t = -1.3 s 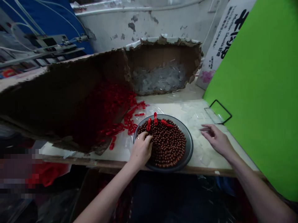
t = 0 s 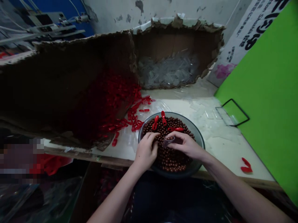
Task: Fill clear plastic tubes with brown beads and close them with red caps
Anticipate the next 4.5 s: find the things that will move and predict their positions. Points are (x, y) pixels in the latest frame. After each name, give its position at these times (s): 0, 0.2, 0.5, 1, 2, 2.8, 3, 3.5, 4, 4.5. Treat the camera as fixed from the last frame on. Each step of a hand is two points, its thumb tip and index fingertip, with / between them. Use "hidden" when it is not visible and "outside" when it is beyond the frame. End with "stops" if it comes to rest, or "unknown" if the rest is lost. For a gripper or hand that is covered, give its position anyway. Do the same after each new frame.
clear plastic tube: (168, 141) (171, 138) (175, 137) (171, 145) (164, 132) (163, 136) (162, 136) (163, 138) (167, 141) (167, 145)
red flip cap: (176, 129) (176, 129) (176, 129) (175, 128) (174, 125) (166, 130) (165, 130) (166, 132) (171, 135) (173, 145)
left hand: (156, 142)/(161, 135) (166, 142)/(168, 133) (173, 142)/(173, 135) (170, 150)/(170, 140) (165, 138)/(161, 131) (165, 136)/(165, 131) (164, 136)/(165, 130) (165, 137)/(167, 132) (169, 140)/(171, 137) (174, 144)/(174, 147)
right hand: (168, 143)/(167, 139) (171, 143)/(170, 135) (176, 143)/(172, 129) (178, 147)/(177, 142) (178, 128)/(176, 126) (174, 138)/(168, 128) (174, 138)/(168, 129) (177, 141)/(167, 133) (175, 134)/(171, 127) (164, 119)/(151, 124)

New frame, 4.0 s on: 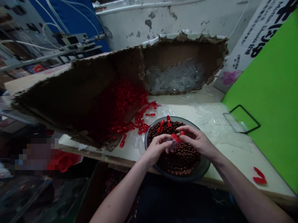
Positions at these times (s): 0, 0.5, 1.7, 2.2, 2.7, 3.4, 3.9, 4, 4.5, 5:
red flip cap: (176, 138) (178, 148) hidden hidden hidden hidden hidden hidden hidden hidden
clear plastic tube: hidden hidden (228, 172) (183, 154) (177, 144) (184, 142) (184, 146) (184, 147) (175, 146) (181, 141)
left hand: (174, 143)/(176, 140) (179, 147)/(180, 150) unknown
right hand: (180, 137)/(176, 130) (169, 122)/(157, 127) (223, 172)/(227, 160) (192, 154)/(189, 147) (177, 147)/(176, 141) (182, 143)/(180, 137) (185, 145)/(185, 146) (185, 144)/(186, 146) (175, 149)/(171, 147) (182, 144)/(179, 137)

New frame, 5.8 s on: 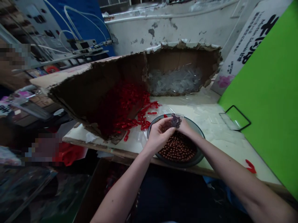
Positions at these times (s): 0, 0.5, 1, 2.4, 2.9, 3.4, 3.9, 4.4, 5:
clear plastic tube: (176, 121) (179, 127) (179, 132) (164, 129) (172, 127) (172, 126) (174, 129) stops
red flip cap: (170, 119) (170, 119) (170, 119) (177, 125) (179, 124) (181, 122) (178, 124) (178, 127) (176, 126)
left hand: (177, 129)/(176, 119) (178, 133)/(179, 124) (178, 137)/(179, 130) (165, 128)/(163, 127) (172, 126)/(172, 125) (172, 127)/(171, 125) (175, 129)/(175, 128) stops

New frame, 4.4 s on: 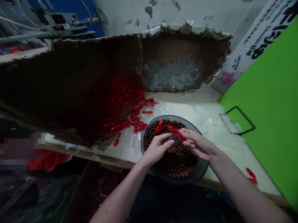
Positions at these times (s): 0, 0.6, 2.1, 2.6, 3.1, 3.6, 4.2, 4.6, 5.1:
clear plastic tube: (176, 140) (174, 140) (174, 142) (188, 166) (189, 171) (186, 166) (183, 152) (175, 154) hidden
red flip cap: (177, 133) (175, 132) (184, 137) (208, 170) (210, 182) (203, 173) (194, 154) (184, 153) (92, 175)
left hand: (176, 141)/(179, 135) (175, 140)/(177, 134) (181, 144)/(180, 143) (198, 170)/(196, 171) (201, 170)/(193, 175) (196, 165)/(191, 171) (175, 155)/(189, 144) (172, 157)/(181, 144) (95, 177)/(85, 172)
right hand: (181, 133)/(182, 133) (179, 131)/(176, 131) (200, 123)/(183, 126) (206, 125)/(187, 125) (190, 134)/(165, 140) (193, 131)/(172, 134) (188, 158)/(184, 145) (178, 158)/(174, 147) (210, 165)/(207, 156)

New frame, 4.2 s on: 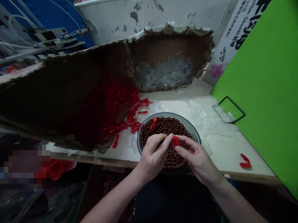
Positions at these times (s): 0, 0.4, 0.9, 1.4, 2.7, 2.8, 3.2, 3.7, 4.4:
red flip cap: (176, 142) (170, 145) (95, 178) hidden hidden hidden hidden hidden hidden
clear plastic tube: hidden hidden hidden (209, 144) (169, 136) (169, 134) (166, 132) (150, 135) (148, 131)
red flip cap: (154, 124) (154, 124) (154, 124) (154, 124) (154, 124) (154, 124) (154, 124) (157, 122) (158, 132)
left hand: (165, 148)/(174, 135) (164, 150)/(169, 137) (98, 180)/(89, 176) (117, 156)/(103, 146) (169, 144)/(170, 133) (170, 143)/(170, 133) (167, 143)/(166, 133) (150, 139)/(149, 137) (147, 132)/(148, 128)
right hand: (175, 149)/(172, 138) (168, 151)/(166, 141) (206, 156)/(203, 148) (210, 146)/(208, 139) (170, 140)/(167, 133) (171, 140)/(166, 131) (172, 129)/(167, 125) (160, 126)/(157, 126) (160, 131)/(157, 130)

